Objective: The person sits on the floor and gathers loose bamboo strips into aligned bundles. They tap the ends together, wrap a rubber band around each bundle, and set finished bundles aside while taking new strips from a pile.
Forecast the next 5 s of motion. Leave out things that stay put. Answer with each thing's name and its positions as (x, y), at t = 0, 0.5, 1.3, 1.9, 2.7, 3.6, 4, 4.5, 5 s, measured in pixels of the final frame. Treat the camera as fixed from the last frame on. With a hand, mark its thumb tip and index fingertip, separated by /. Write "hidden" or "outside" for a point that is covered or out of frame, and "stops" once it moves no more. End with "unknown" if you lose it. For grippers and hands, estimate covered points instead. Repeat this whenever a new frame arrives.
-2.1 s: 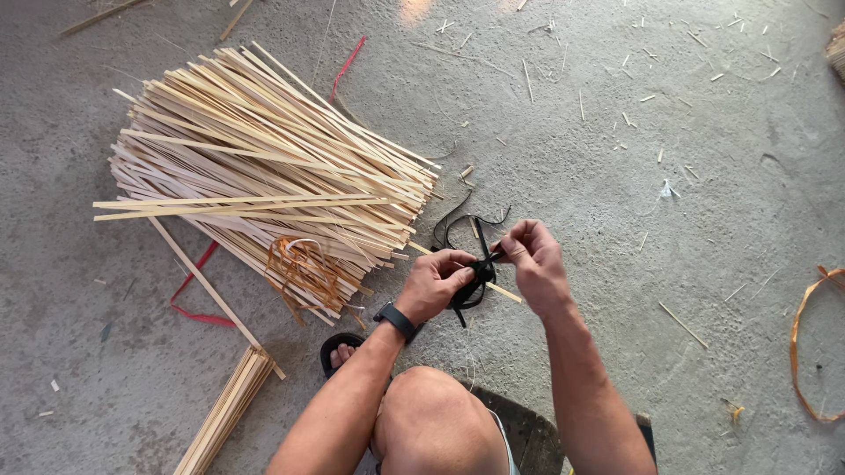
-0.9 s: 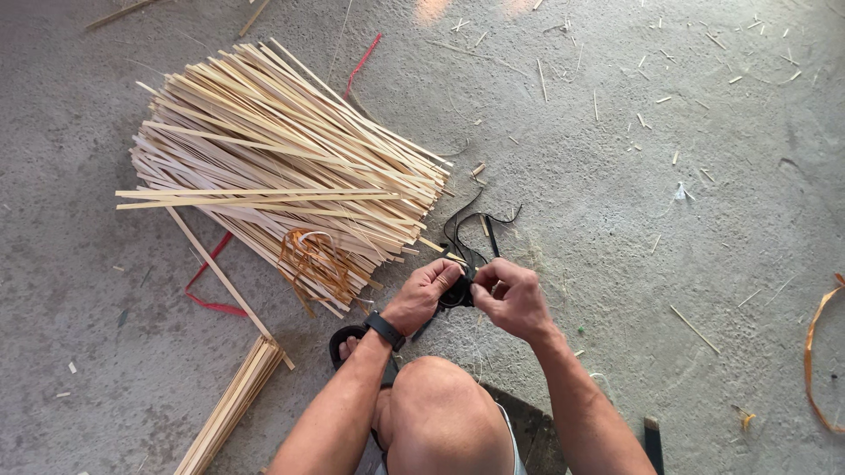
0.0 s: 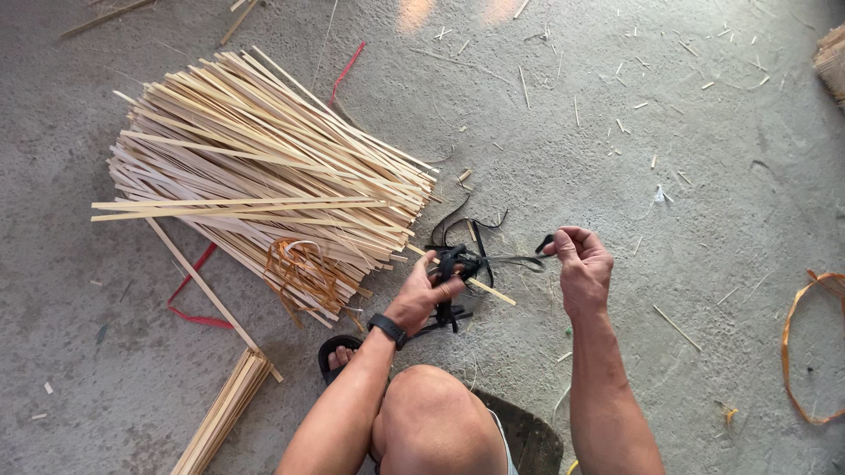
tangle of black rubber strips: (452, 273) (416, 289) stops
single black rubber strip: (539, 249) (536, 234) (318, 337) (134, 423) (207, 400) (191, 394) (184, 391) (137, 404) (146, 401)
bamboo bundle with orange tie: (209, 434) (209, 434) outside outside outside outside outside outside outside
left hand: (450, 285)/(431, 256) (277, 387)/(200, 348) (217, 402)/(201, 388) (213, 397)/(198, 391) (228, 389)/(175, 358) (243, 403)/(227, 395) (184, 415)/(170, 411) (144, 403)/(132, 407) (193, 394)/(156, 394)
right hand: (559, 233)/(561, 228) (564, 221)/(550, 209) (326, 304)/(352, 298) (128, 408)/(141, 418) (212, 400)/(218, 410) (217, 393)/(222, 392) (215, 371)/(222, 375) (211, 423)/(226, 428) (166, 429)/(183, 420)

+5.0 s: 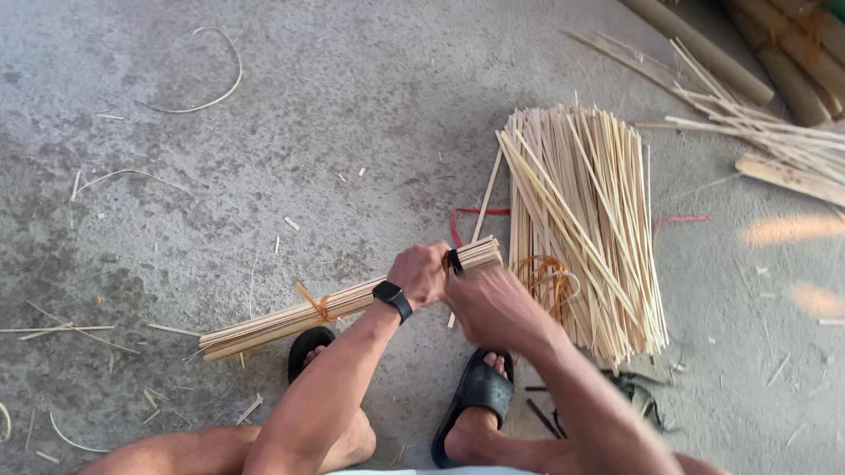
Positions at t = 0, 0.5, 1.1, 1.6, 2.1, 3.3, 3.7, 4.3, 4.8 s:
single black rubber strip: (454, 261) (456, 254) (454, 270) (465, 277) (469, 283) (468, 274) (463, 264) (461, 256) (468, 270)
left hand: (463, 285)/(447, 260) (460, 266)/(451, 228) (461, 284)/(451, 258) (468, 293)/(469, 268) (471, 299)/(470, 276) (466, 291)/(463, 267) (460, 283)/(459, 258) (454, 272)/(455, 246) (450, 264)/(454, 249)
right hand: (461, 293)/(468, 299) (475, 305)/(464, 299) (475, 289)/(472, 290) (476, 285)/(481, 293) (468, 289)/(481, 283) (467, 299)/(473, 300) (458, 288)/(470, 290) (461, 274)/(467, 276) (423, 274)/(420, 264)

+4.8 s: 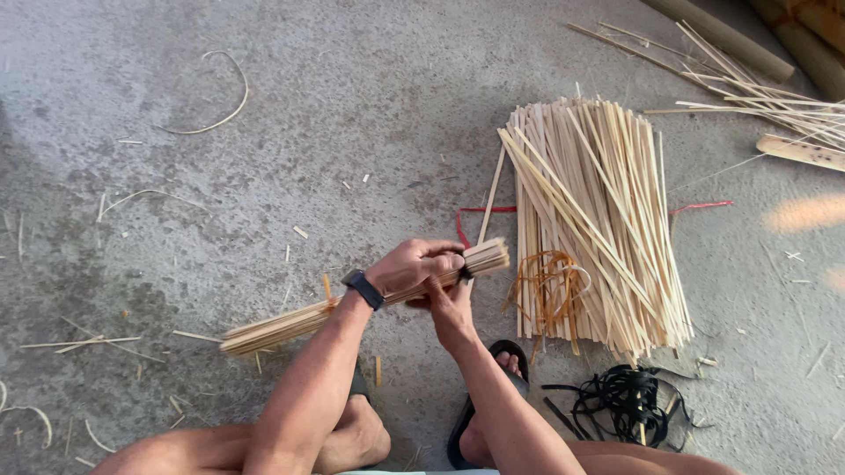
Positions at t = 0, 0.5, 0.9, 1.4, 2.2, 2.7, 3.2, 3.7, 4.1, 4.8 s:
single black rubber strip: (465, 268) (433, 189) (428, 192) (416, 197) hidden hidden (201, 120) (193, 150) stops
bamboo bundle with orange tie: (359, 300) (415, 209) (408, 211) (398, 216) (341, 110) (334, 126) (209, 230) (193, 253) stops
left hand: (450, 263)/(456, 248) (420, 248)/(419, 234) (416, 240)/(413, 219) (414, 240)/(410, 221) (377, 150)/(363, 149) (366, 175)/(355, 171) (243, 266)/(199, 262) (485, 288)/(479, 254) (553, 326)/(572, 282) (534, 296)/(531, 260)
right hand: (424, 275)/(422, 265) (377, 181)/(389, 170) (367, 185)/(375, 181) (364, 184)/(371, 179) (377, 269)/(378, 268) (369, 286)/(372, 278) (613, 236)/(642, 223) (562, 256)/(633, 218) (595, 248)/(648, 234) (603, 258)/(629, 240)

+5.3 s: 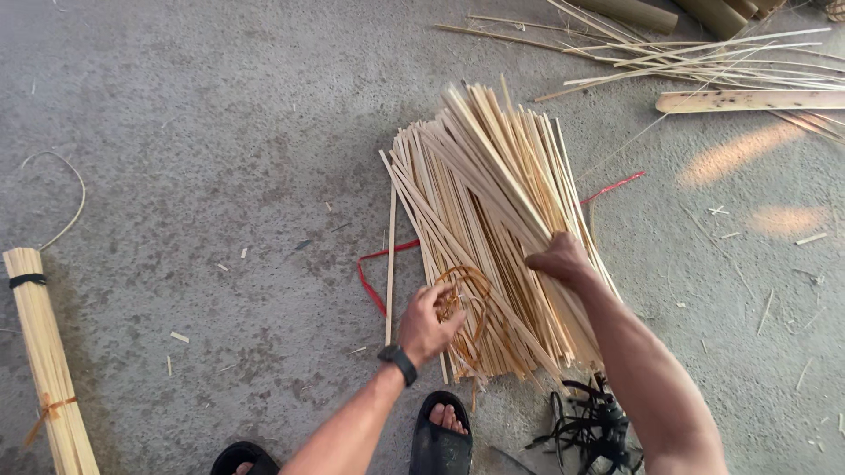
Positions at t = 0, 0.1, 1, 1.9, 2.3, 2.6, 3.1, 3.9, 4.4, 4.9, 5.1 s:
tangle of black rubber strips: (588, 426) (588, 426) (588, 426) (588, 426) (588, 426) (588, 426) (588, 426) (588, 426) (500, 449) (484, 445) outside
thick bunch of bamboo strips: (535, 224) (536, 217) (406, 288) (309, 308) (315, 322) (332, 320) (303, 324) (227, 305) (75, 297) outside outside
bunch of orange strings: (461, 302) (463, 302) hidden (427, 317) stops
left hand: (464, 312)/(450, 286) (476, 291)/(459, 268) (408, 281)/(406, 267) (298, 289)/(308, 277) (305, 316)/(319, 289) (328, 312)/(334, 297) (304, 317)/(301, 298) (255, 297)/(245, 287) (51, 283)/(24, 260) outside outside
right hand: (531, 266)/(546, 254) (532, 262)/(554, 248) (456, 290)/(476, 261) (372, 351)/(385, 291) (355, 365)/(371, 347) (388, 333)/(395, 341) (464, 278)/(488, 247) (386, 438)/(388, 397) (442, 399)/(457, 410) (456, 373)/(463, 350) (311, 400)/(312, 290)

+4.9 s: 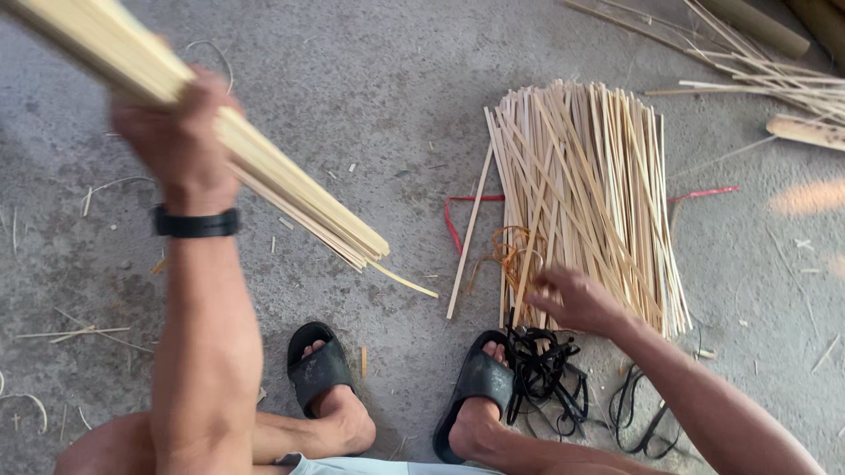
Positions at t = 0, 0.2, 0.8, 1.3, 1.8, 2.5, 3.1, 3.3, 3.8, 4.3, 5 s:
tangle of black rubber strips: (543, 373) (520, 384) stops
thick bunch of bamboo strips: (205, 119) (266, 74) (406, 152) (394, 173) (445, 149) (478, 189) (464, 166) (415, 157) (409, 186) (470, 158) (428, 181)
left hand: (206, 80)/(175, 50) (275, 18)/(261, 8) (424, 189)/(405, 161) (415, 224)/(394, 178) (427, 262)/(421, 246) (460, 299)/(445, 261) (426, 286)/(425, 257) (428, 230)/(426, 203) (412, 218)/(423, 195) (428, 259)/(424, 242) (423, 234)/(414, 230)
right hand: (532, 305)/(539, 290) (480, 235)/(493, 154) (353, 173)/(356, 164) (355, 208)/(359, 175) (399, 185)/(395, 167) (452, 177)/(463, 161) (418, 175)/(432, 165) (365, 194)/(378, 184) (368, 211)/(369, 191) (415, 199)/(420, 170) (494, 217)/(501, 218)

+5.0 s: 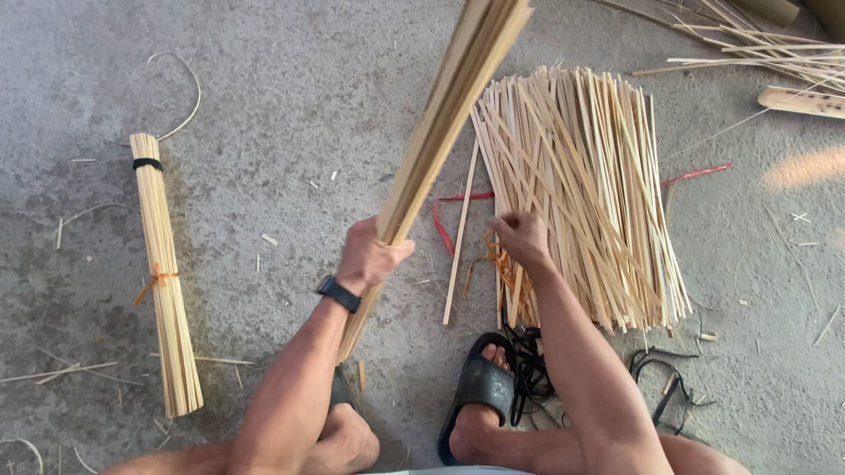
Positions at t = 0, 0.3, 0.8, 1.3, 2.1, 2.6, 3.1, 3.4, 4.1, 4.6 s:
thick bunch of bamboo strips: (412, 189) (408, 194) (433, 229) (436, 256) (430, 282) (382, 254) (385, 271) (380, 275) (368, 282) (368, 291)
single orange string: hidden hidden (401, 205) (396, 252) (420, 275) (372, 265) (371, 274) (371, 277) (365, 280) (367, 289)
left hand: (412, 244)/(401, 241) (406, 253)/(395, 252) (415, 297)/(416, 270) (422, 300)/(424, 267) (418, 301)/(415, 269) (381, 291)/(379, 273) (395, 291)/(382, 284) (389, 308)/(378, 289) (376, 296)/(366, 299) (375, 292)/(369, 298)
right hand: (484, 219)/(492, 219) (484, 231)/(493, 236) (427, 255)/(419, 254) (447, 304)/(441, 304) (421, 262)/(425, 250) (411, 263)/(415, 258) (377, 283)/(382, 267) (366, 280)/(366, 275) (366, 285)/(370, 299) (367, 295)/(376, 306)

